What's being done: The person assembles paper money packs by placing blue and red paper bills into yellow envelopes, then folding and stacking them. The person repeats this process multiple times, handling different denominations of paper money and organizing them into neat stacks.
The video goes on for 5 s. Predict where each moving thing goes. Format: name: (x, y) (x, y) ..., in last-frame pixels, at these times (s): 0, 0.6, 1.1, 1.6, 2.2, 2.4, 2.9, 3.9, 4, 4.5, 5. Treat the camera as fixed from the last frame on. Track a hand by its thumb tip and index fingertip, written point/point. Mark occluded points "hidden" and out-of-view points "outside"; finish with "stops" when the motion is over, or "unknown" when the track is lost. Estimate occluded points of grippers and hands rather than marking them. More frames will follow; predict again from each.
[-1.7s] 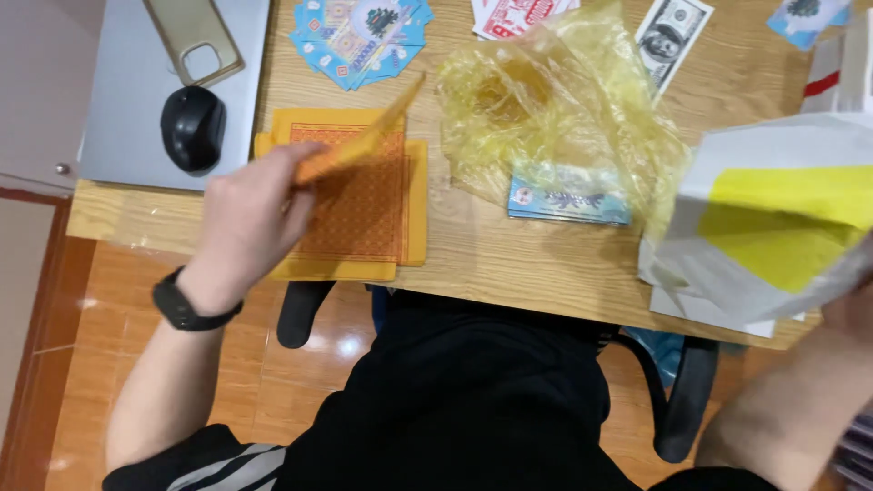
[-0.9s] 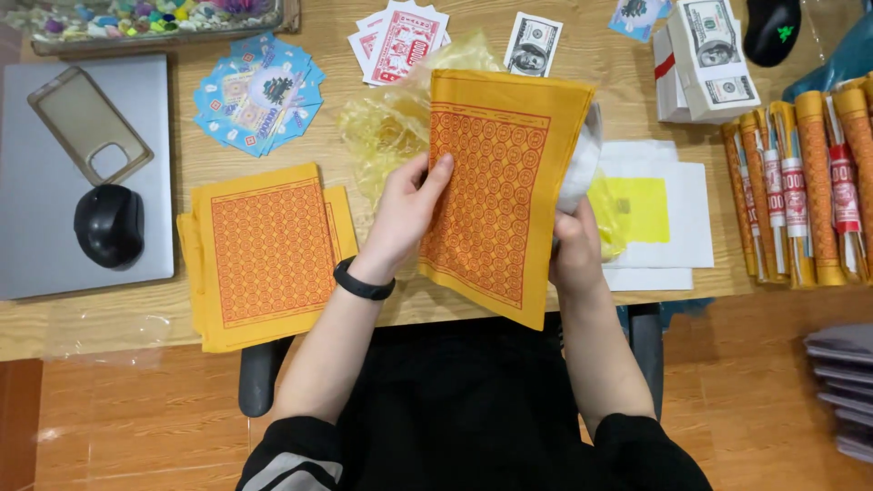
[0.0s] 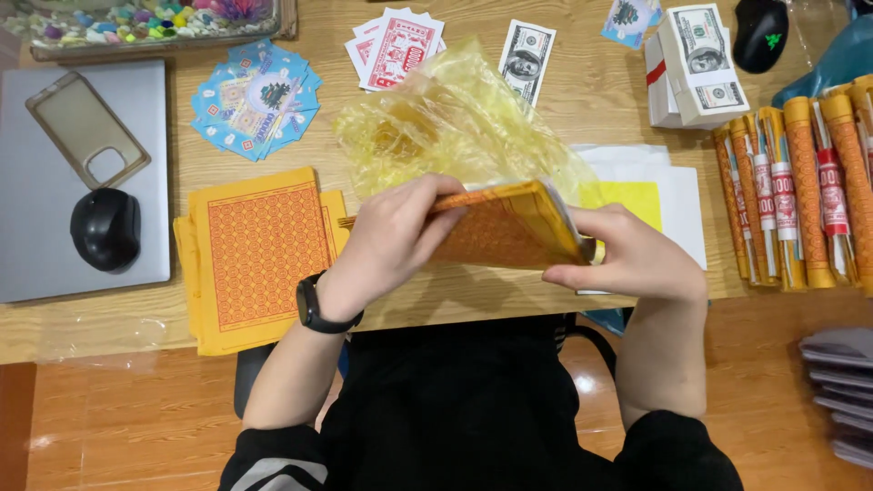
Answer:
yellow paper sheets with red pattern: (498, 225) (484, 321) (470, 189) (503, 203) (496, 170) (507, 177) (547, 280) (495, 300) (496, 308) (493, 303) (481, 265)
white paper sheets with yellow square: (566, 218) (496, 239) (524, 260) (515, 265) (503, 236) (512, 249) (532, 324) (521, 345) (516, 351) (504, 351) (511, 330)
left hand: (455, 209)/(458, 191) (426, 213)/(471, 227) (451, 245)/(462, 221) (444, 248)/(454, 226) (449, 222)/(442, 203) (461, 247)/(454, 215) (454, 272)/(486, 263) (497, 302)/(518, 308) (489, 307)/(509, 313) (500, 302)/(521, 305) (485, 243)/(479, 223)
right hand: (548, 267)/(549, 248) (580, 290)/(533, 273) (609, 280)/(617, 230) (580, 272)/(573, 216) (543, 224)/(556, 200) (554, 257)/(556, 214) (630, 274)/(595, 251) (594, 288)/(538, 267) (602, 290)/(536, 263) (599, 218)/(577, 211) (483, 248)/(504, 182)

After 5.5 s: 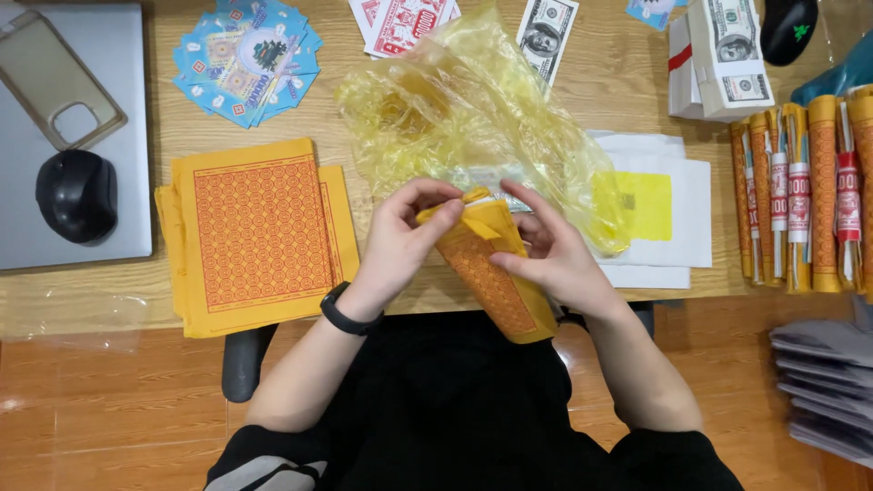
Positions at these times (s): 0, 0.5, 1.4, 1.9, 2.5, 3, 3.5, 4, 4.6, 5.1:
yellow paper sheets with red pattern: (491, 267) (487, 222) (396, 167) (371, 162) (319, 142) (78, 166) (113, 162) (151, 147) (279, 155) (328, 188)
white paper sheets with yellow square: (509, 307) (501, 286) (440, 227) (432, 223) (300, 193) (186, 168) (212, 178) (247, 180) (291, 157) (327, 174)
hundred-dollar paper bill: (544, 38) (544, 38) (579, 65) (581, 29) (333, 146) (79, 172) (112, 167) (146, 160) (269, 173) (303, 196)
blue paper bills: (259, 63) (259, 63) (259, 63) (259, 63) (250, 64) (242, 65) (253, 72) (247, 47) (280, 94) (356, 144)
left hand: (460, 205)/(457, 189) (488, 243)/(481, 208) (398, 173)/(397, 154) (374, 165)/(368, 144) (313, 117)/(304, 120) (90, 184)/(60, 156) (122, 182)/(101, 153) (157, 173)/(142, 145) (277, 173)/(289, 128) (311, 184)/(320, 144)
right hand: (489, 264)/(506, 179) (496, 219)/(504, 169) (564, 78)/(564, 56) (576, 36)/(578, 34) (350, 146)/(355, 104) (276, 65)/(250, 48) (305, 86)/(264, 58) (241, 75)/(232, 50) (274, 162)/(257, 89) (316, 193)/(294, 88)

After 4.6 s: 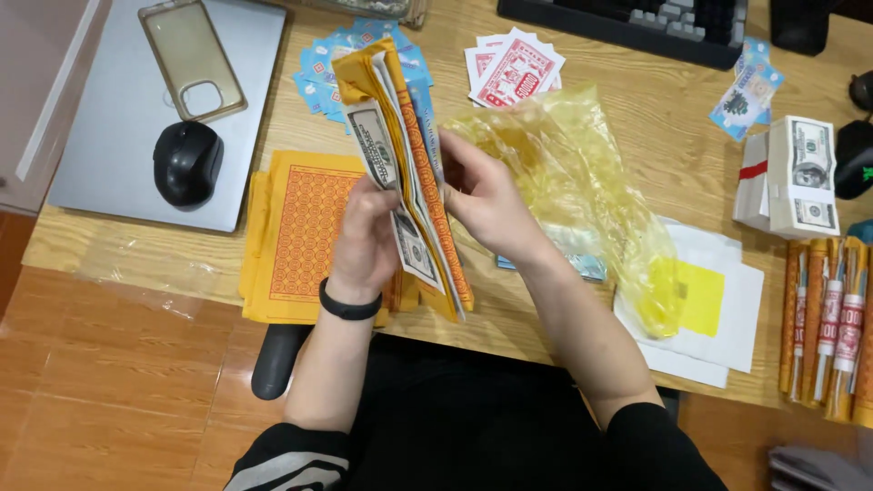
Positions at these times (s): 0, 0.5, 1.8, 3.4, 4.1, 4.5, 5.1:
yellow paper sheets with red pattern: (406, 180) (433, 217) (389, 169) (419, 186) (486, 201) (491, 201) (523, 224)
white paper sheets with yellow square: (416, 184) (436, 204) (447, 223) (468, 233) hidden hidden (528, 175)
hundred-dollar paper bill: (393, 194) (412, 221) (389, 184) (420, 190) (486, 201) (494, 205) (522, 241)
blue paper bills: (428, 130) (466, 183) hidden hidden hidden hidden hidden
red and white paper bill: (516, 72) (516, 72) (506, 79) hidden (533, 203) (538, 204) (530, 271)
left hand: (397, 194)/(413, 156) (419, 210)/(431, 175) (379, 178)/(374, 148) (409, 183)/(407, 160) (476, 198)/(459, 157) (482, 192)/(467, 163) (514, 249)/(505, 199)
right hand: (413, 188)/(410, 120) (424, 220)/(433, 125) (495, 62)/(510, 57) unknown

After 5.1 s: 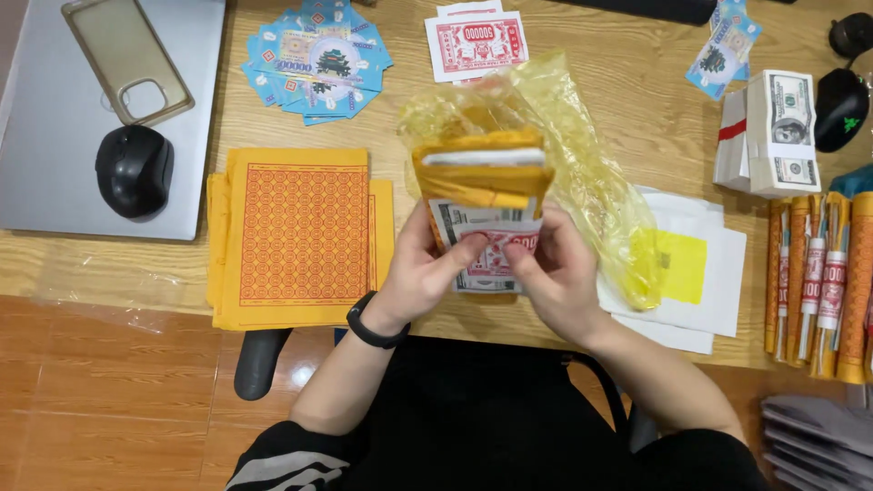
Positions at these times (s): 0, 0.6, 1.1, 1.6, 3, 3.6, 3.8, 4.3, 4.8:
yellow paper sheets with red pattern: (484, 211) (397, 169) (417, 185) (430, 196) (539, 297) (538, 302) (544, 290) (533, 280) (603, 239)
white paper sheets with yellow square: (484, 160) (360, 84) hidden hidden (571, 220) (562, 232) (575, 216) (562, 218) (643, 199)
hundred-dollar paper bill: (484, 229) (403, 195) (418, 202) (431, 209) (526, 306) (528, 313) (537, 301) (525, 298) (579, 256)
red and white paper bill: (496, 259) (428, 205) (442, 214) (450, 216) (537, 323) (536, 328) (545, 314) (534, 304) (580, 266)
yellow translucent plastic bag: (546, 143) (555, 158) (562, 155) (574, 158) (625, 176) stops
left hand: (476, 239)/(463, 187) (387, 193)/(378, 154) (398, 191)/(399, 155) (412, 190)/(418, 160) (543, 285)/(546, 272) (536, 293)/(541, 282) (545, 283)/(544, 276) (532, 281)/(531, 267) (577, 286)/(556, 244)
right hand: (513, 245)/(519, 213) (558, 244)/(548, 241) (520, 156)/(506, 133) (504, 131)/(501, 130) (563, 304)/(561, 300) (566, 291)/(566, 286) (556, 286)/(560, 276) (593, 278)/(595, 247) (595, 261)/(628, 243)

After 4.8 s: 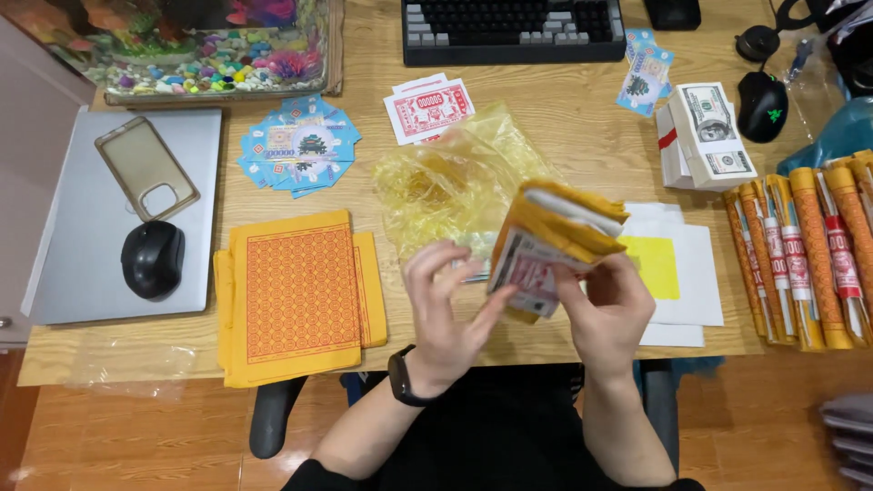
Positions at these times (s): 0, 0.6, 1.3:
yellow paper sheets with red pattern: (548, 251) (476, 237) (575, 217)
white paper sheets with yellow square: (573, 211) (458, 226) hidden
hundred-dollar paper bill: (532, 270) (546, 252) (564, 229)
red and white paper bill: (535, 278) (513, 234) (562, 248)
thin rubber band: hidden (490, 271) (557, 230)
left hand: (520, 291)/(491, 257) (498, 313)/(526, 281) (520, 251)/(519, 190)
right hand: (547, 272)/(569, 250) (504, 262)/(522, 248) (598, 233)/(585, 228)

